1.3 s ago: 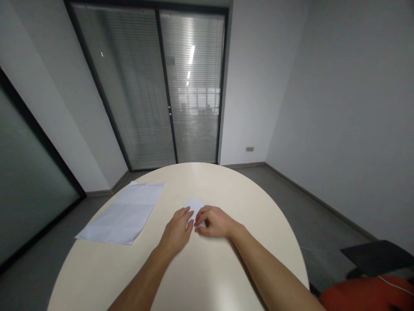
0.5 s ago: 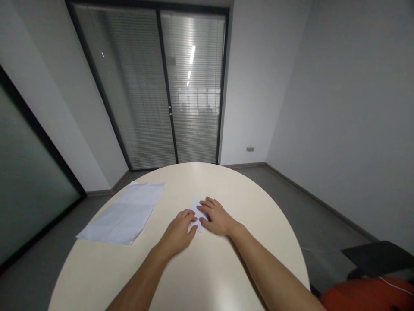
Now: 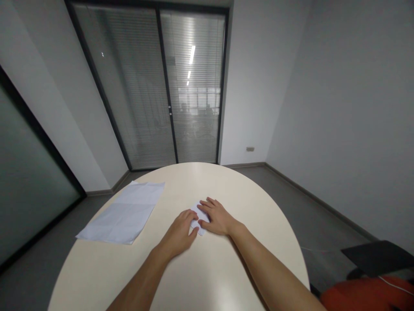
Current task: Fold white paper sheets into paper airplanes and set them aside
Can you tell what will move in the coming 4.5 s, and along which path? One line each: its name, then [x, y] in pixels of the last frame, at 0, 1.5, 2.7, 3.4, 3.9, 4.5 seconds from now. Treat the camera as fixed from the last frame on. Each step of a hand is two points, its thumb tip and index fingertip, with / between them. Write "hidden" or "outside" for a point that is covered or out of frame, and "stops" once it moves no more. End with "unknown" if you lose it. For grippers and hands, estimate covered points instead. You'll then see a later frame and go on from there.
left hand: [195, 227]/[200, 220] [195, 224]/[198, 215] [194, 229]/[196, 218] [197, 226]/[198, 220] [195, 223]/[198, 221] [190, 218]/[194, 219]
right hand: [200, 223]/[197, 206] [204, 212]/[200, 210] [201, 225]/[197, 222] [201, 224]/[198, 223] [206, 215]/[202, 216] [210, 217]/[205, 221]

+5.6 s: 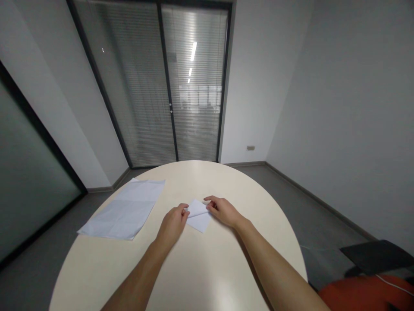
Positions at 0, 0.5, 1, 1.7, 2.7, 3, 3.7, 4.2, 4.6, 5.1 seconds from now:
folded white paper: [198, 215] [198, 215] [198, 215] [198, 218] [200, 225] [199, 226] [200, 225] [199, 229] [195, 212] [196, 205]
right hand: [208, 208]/[203, 202] [209, 206]/[203, 203] [209, 206]/[203, 205] [206, 209]/[200, 208] [203, 213]/[200, 208] [205, 211]/[204, 208] [204, 205]/[202, 204] [199, 209]/[198, 202] [200, 217]/[201, 198] [206, 205]/[204, 204]

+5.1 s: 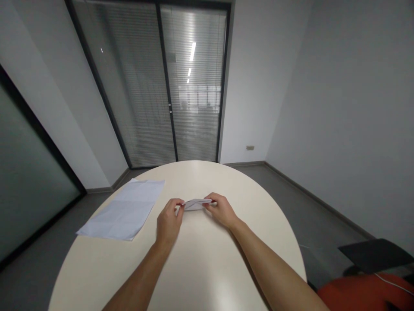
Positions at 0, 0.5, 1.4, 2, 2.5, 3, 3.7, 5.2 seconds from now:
folded white paper: [195, 205] [196, 210] [197, 211] [196, 209] [196, 210] [196, 209] [197, 210] [198, 215]
left hand: [182, 205]/[184, 204] [184, 217]/[190, 213] [190, 221]/[194, 218] [186, 215]/[190, 211] [186, 216]/[189, 203] [186, 218]/[196, 209] [192, 219]/[198, 213] [195, 224]/[197, 217]
right hand: [205, 205]/[203, 203] [210, 212]/[204, 212] [210, 214]/[204, 213] [208, 209]/[204, 206] [207, 209]/[204, 205] [207, 210]/[200, 210] [204, 213]/[202, 213] [208, 209]/[202, 203]

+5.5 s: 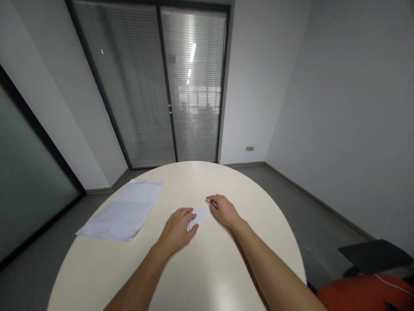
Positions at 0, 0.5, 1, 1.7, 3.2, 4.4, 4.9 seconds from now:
left hand: [196, 225]/[197, 218] [196, 225]/[198, 217] [196, 224]/[197, 217] [196, 224]/[197, 218] [192, 223]/[197, 214] [185, 211]/[187, 208] [185, 208]/[186, 205]
right hand: [211, 206]/[206, 199] [206, 212]/[201, 200] [205, 216]/[199, 201] [204, 219]/[198, 206] [208, 215]/[200, 209] [205, 208]/[202, 207] [205, 208]/[201, 207]

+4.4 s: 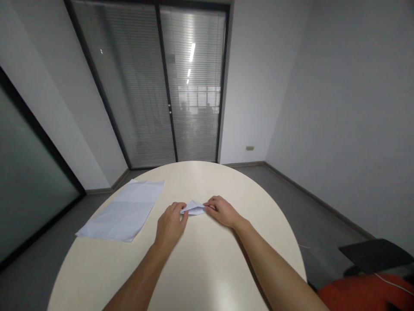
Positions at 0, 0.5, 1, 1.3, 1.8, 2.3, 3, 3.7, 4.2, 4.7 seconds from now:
folded white paper: [194, 208] [195, 208] [197, 210] [197, 210] [198, 212] [199, 214] [200, 217] stops
left hand: [185, 211]/[186, 207] [185, 208]/[186, 204] [188, 210]/[192, 205] [190, 214]/[196, 211] [196, 222]/[201, 221] [196, 220]/[200, 221] [195, 224]/[198, 220] [196, 227]/[198, 209] [193, 226]/[199, 213] [192, 219]/[198, 214]
right hand: [205, 208]/[202, 207] [205, 207]/[201, 206] [204, 209]/[200, 198] [204, 204]/[201, 203] [202, 210]/[199, 206] [201, 218]/[198, 208] [202, 217]/[198, 210] [200, 227]/[195, 208] [200, 230]/[195, 209] [203, 215]/[195, 208]

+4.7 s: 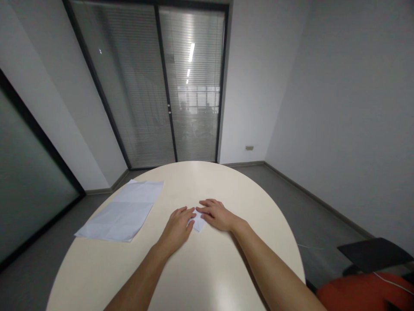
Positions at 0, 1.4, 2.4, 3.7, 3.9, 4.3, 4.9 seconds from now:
folded white paper: [199, 220] [197, 218] [194, 212] [193, 208] [192, 206] [190, 200] [191, 202]
left hand: [191, 220]/[197, 215] [192, 222]/[195, 212] [190, 210]/[192, 209] [178, 203]/[180, 202] [175, 202]/[176, 201] [169, 201]/[169, 200] [169, 201]/[168, 200]
right hand: [202, 216]/[195, 209] [200, 224]/[196, 206] [198, 208]/[195, 205] [206, 199]/[204, 199] [209, 197]/[207, 196] [212, 194]/[212, 194] [213, 194]/[213, 195]

